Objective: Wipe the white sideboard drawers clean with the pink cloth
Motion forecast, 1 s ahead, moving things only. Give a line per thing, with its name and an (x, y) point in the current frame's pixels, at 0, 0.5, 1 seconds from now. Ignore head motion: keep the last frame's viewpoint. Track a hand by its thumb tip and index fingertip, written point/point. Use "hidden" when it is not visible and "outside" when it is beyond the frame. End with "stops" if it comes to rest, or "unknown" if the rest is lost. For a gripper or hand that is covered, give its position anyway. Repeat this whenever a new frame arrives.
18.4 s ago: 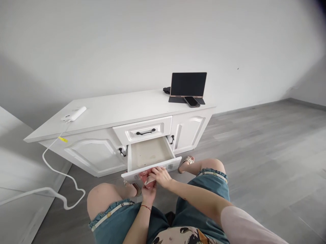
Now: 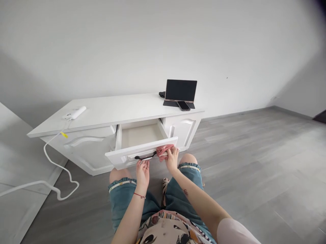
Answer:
pink cloth: (164, 152) (147, 153) (126, 154)
left hand: (144, 163)/(141, 161) (140, 167)/(138, 162) (123, 179)/(120, 180)

